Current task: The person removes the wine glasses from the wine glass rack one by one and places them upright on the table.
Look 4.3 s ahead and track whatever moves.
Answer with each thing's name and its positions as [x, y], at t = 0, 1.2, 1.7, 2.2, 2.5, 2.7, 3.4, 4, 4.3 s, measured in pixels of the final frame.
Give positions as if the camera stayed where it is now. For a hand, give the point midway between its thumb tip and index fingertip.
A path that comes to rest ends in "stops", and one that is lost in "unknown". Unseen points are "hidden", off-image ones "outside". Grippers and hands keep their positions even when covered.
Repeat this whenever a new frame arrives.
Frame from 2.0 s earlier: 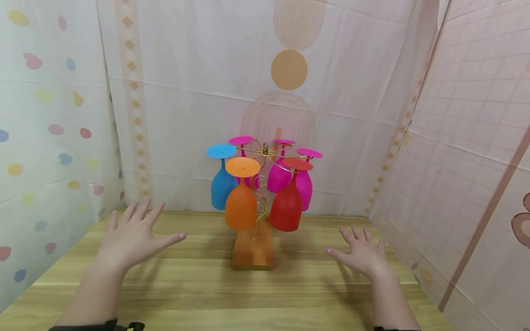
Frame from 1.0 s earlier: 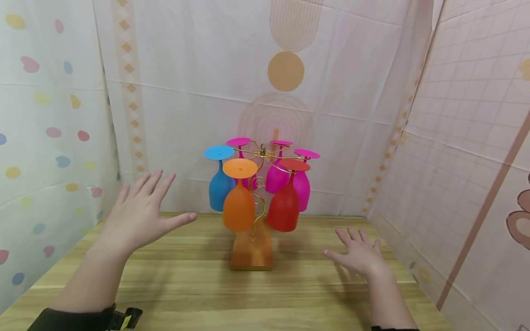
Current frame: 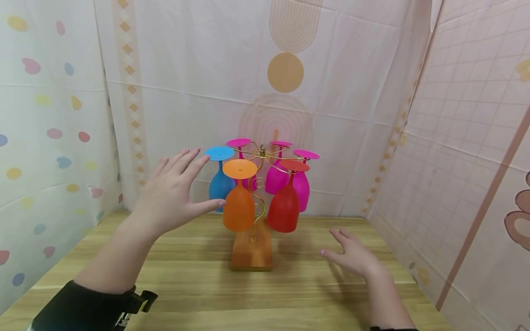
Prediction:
orange plastic wine glass: [239, 200] [239, 200] [239, 200] [241, 200] [239, 201] [238, 201] [235, 196] [238, 190] [240, 188]
left hand: [205, 180] [230, 182] [235, 184] [232, 180] [231, 179] [231, 178] [224, 169] [230, 165] [232, 163]
right hand: [313, 238] [296, 242] [287, 249] [280, 255] stops

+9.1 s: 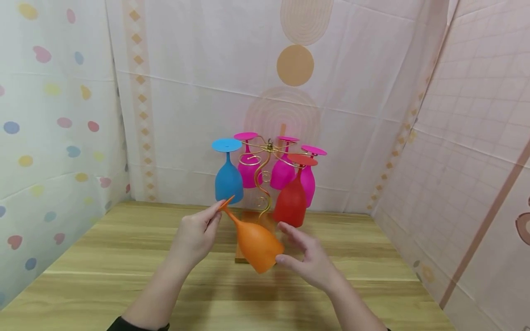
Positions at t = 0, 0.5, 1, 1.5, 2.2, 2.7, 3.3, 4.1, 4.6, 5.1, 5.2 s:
orange plastic wine glass: [253, 237] [252, 240] [254, 239] [255, 232] [255, 221] [257, 220] [260, 221] [269, 220] [282, 220] [302, 219] [305, 219]
left hand: [212, 207] [208, 210] [208, 216] [211, 225] [213, 230] [216, 233] [219, 235] [223, 231] stops
right hand: [265, 239] [263, 238] [265, 235] [270, 230] [267, 218] [265, 214] [259, 213] [269, 211] [283, 208] [300, 206] [302, 205]

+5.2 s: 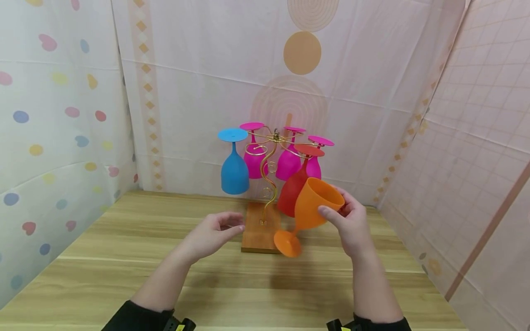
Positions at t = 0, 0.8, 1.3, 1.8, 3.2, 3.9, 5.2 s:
orange plastic wine glass: [311, 211] [334, 211] [344, 210] [354, 214] [357, 209] stops
right hand: [308, 197] [329, 196] [335, 196] [345, 200] [350, 195] [349, 197] [355, 197]

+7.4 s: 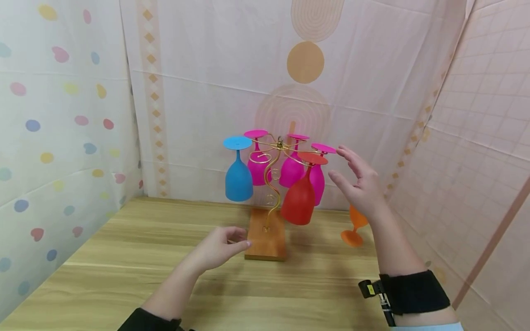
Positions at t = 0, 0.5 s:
right hand: [319, 162] [304, 161]

